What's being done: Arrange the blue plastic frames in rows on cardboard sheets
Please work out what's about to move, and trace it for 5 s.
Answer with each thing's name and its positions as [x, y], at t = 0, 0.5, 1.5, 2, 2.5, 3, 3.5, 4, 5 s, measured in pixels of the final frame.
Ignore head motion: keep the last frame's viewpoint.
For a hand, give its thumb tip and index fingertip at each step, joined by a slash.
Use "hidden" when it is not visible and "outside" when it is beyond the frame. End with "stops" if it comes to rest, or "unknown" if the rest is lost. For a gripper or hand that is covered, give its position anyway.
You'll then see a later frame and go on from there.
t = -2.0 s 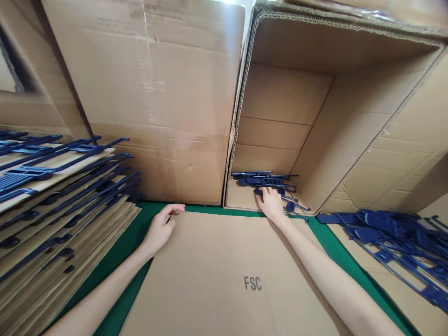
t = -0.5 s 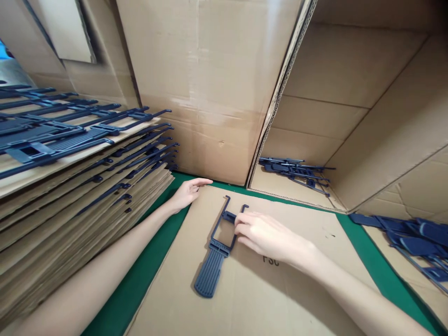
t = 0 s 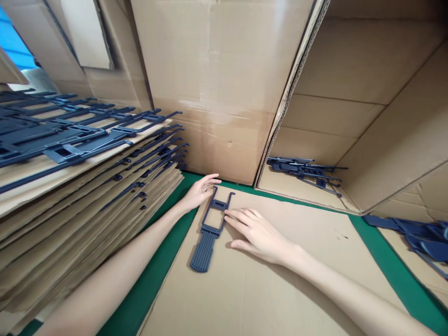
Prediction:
blue plastic frame: [211, 230] [205, 222] [205, 221] [205, 221] [207, 222] [207, 223] [210, 222] stops
blue plastic frame: hidden hidden [305, 173] [306, 180] [236, 214] [251, 247] [239, 275] [191, 335] [178, 306]
left hand: [214, 192]/[221, 178] [215, 191]/[222, 182] [216, 189]/[221, 180] [216, 189]/[220, 181] [214, 190]/[221, 182] [215, 190]/[222, 183] [215, 192]/[223, 188] [215, 192]/[225, 193] [214, 192]/[222, 197]
right hand: [230, 248]/[224, 219] [274, 165]/[268, 162] [318, 183]/[313, 183] [320, 176]/[315, 177] [273, 207]/[268, 213] [267, 220]/[269, 221] [236, 241]/[234, 232] [194, 301]/[200, 289] [215, 256]/[198, 261]

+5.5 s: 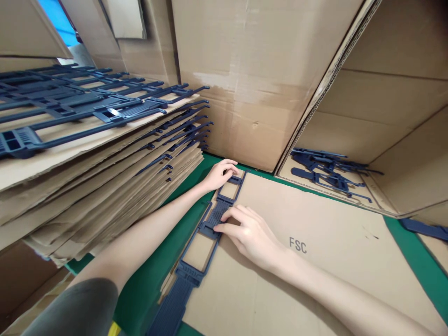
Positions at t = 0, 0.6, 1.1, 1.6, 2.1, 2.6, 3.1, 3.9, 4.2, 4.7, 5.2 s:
blue plastic frame: [194, 262] [197, 253] [196, 249] stops
blue plastic frame: [324, 181] [324, 181] [319, 177] [325, 169] [309, 195] [287, 201] [275, 214] [252, 210] [247, 207] stops
left hand: [232, 171]/[238, 176] [235, 173]/[241, 173] [235, 172]/[240, 171] [233, 171]/[239, 160] [233, 168]/[236, 158] [228, 168]/[228, 154] [227, 170]/[225, 151] [227, 168]/[227, 152] [227, 167]/[226, 151] [227, 166]/[227, 155] [229, 165]/[232, 162]
right hand: [229, 228]/[215, 229] [231, 217]/[221, 214] [315, 180]/[318, 164] [323, 176]/[324, 159] [316, 202]/[301, 179] [289, 210]/[279, 194] [295, 219]/[267, 209] [267, 214]/[248, 206] [266, 209]/[253, 208] [262, 209]/[251, 208] [259, 207]/[251, 208]

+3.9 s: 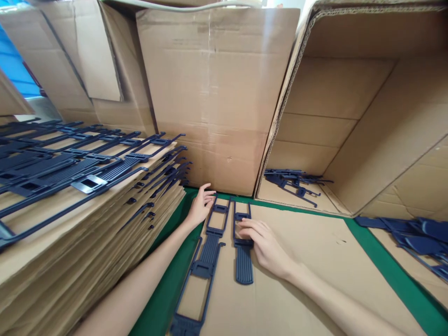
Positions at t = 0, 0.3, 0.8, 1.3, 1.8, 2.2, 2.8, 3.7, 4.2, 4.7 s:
blue plastic frame: [292, 188] [292, 188] [292, 188] [292, 188] [292, 188] [292, 188] [296, 190] [303, 192] [291, 200] [255, 254]
left hand: [212, 201]/[211, 186] [213, 200]/[209, 185] [213, 199]/[211, 188] [214, 198]/[216, 195] [231, 211]/[229, 200] [246, 240]/[239, 214] [244, 238]/[240, 214] [245, 239]/[240, 214] [242, 238]/[239, 214] [262, 235]/[268, 235]
right hand: [257, 243]/[238, 239] [255, 238]/[243, 240] [251, 238]/[241, 240] [248, 237]/[241, 240] [249, 240]/[241, 242] [259, 226]/[250, 223] [304, 198]/[301, 195] [322, 195]/[317, 196] [319, 203]/[309, 202] [290, 229]/[273, 237]

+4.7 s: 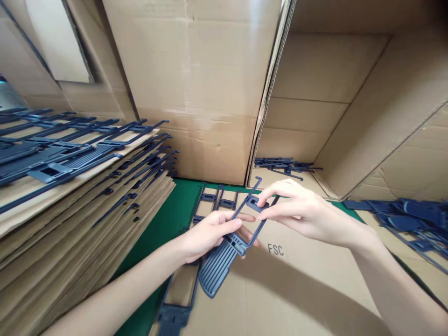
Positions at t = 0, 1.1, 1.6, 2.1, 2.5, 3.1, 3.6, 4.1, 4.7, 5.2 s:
blue plastic frame: [178, 295] [178, 295] [178, 295] [178, 295] [178, 295] [177, 304] stops
blue plastic frame: [226, 205] [226, 205] [226, 205] [226, 205] [226, 205] [226, 205] [226, 205] [226, 205] [226, 205] [226, 229]
blue plastic frame: [238, 239] [276, 239] [268, 260] [253, 297] [254, 327] [253, 327] [222, 324] [214, 310] stops
left hand: [247, 220]/[254, 220] [223, 264]/[233, 249] [223, 261]/[242, 245] [209, 250]/[224, 237] [205, 255]/[219, 231] [209, 237]/[214, 235] [211, 232]/[212, 236] [210, 233]/[212, 236] [210, 236]/[210, 237] [223, 272]/[230, 222]
right hand: [274, 213]/[258, 222] [282, 202]/[281, 197] [273, 218]/[263, 215] [252, 246]/[252, 254] [248, 276]/[250, 275] [250, 286]/[248, 283] [230, 284]/[232, 277] [226, 274]/[227, 271] [225, 275]/[227, 270] [233, 244]/[231, 241]

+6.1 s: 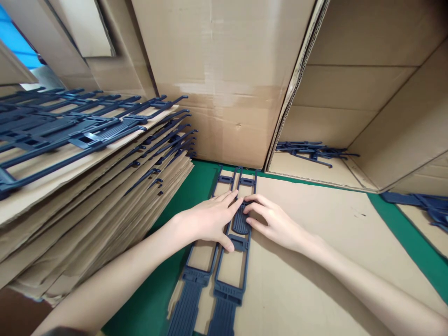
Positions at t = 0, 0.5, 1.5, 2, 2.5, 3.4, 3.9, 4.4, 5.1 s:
blue plastic frame: [200, 264] [200, 265] [199, 266] [199, 264] [200, 264] [204, 253] stops
blue plastic frame: [230, 275] [228, 274] [232, 275] [232, 274] [232, 276] [232, 274] [235, 266] stops
left hand: [232, 249]/[242, 198] [232, 246]/[241, 200] [208, 242]/[229, 201] [207, 243]/[225, 208] [209, 243]/[227, 214] [231, 233]/[238, 194] [256, 222]/[258, 196] [251, 216]/[258, 195] [255, 216]/[258, 193]
right hand: [250, 219]/[246, 216] [250, 220]/[245, 218] [239, 245]/[235, 228] [237, 249]/[234, 231] [238, 249]/[235, 233] [244, 229]/[238, 220] unknown

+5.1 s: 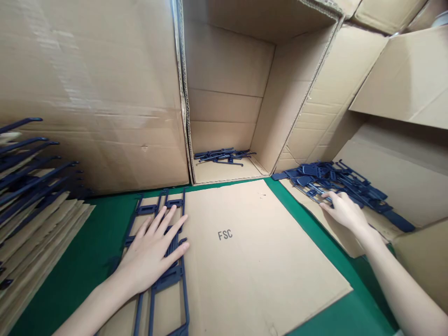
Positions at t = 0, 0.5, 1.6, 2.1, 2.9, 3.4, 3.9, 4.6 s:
blue plastic frame: [325, 195] [344, 180] [236, 207] [225, 214] [209, 226] stops
right hand: [325, 201]/[323, 197] [346, 184]/[341, 181] [231, 210]/[228, 208] [220, 225]/[213, 221] [217, 240]/[206, 236] [211, 246]/[202, 235] [228, 175]/[231, 169] [231, 163]/[233, 164]

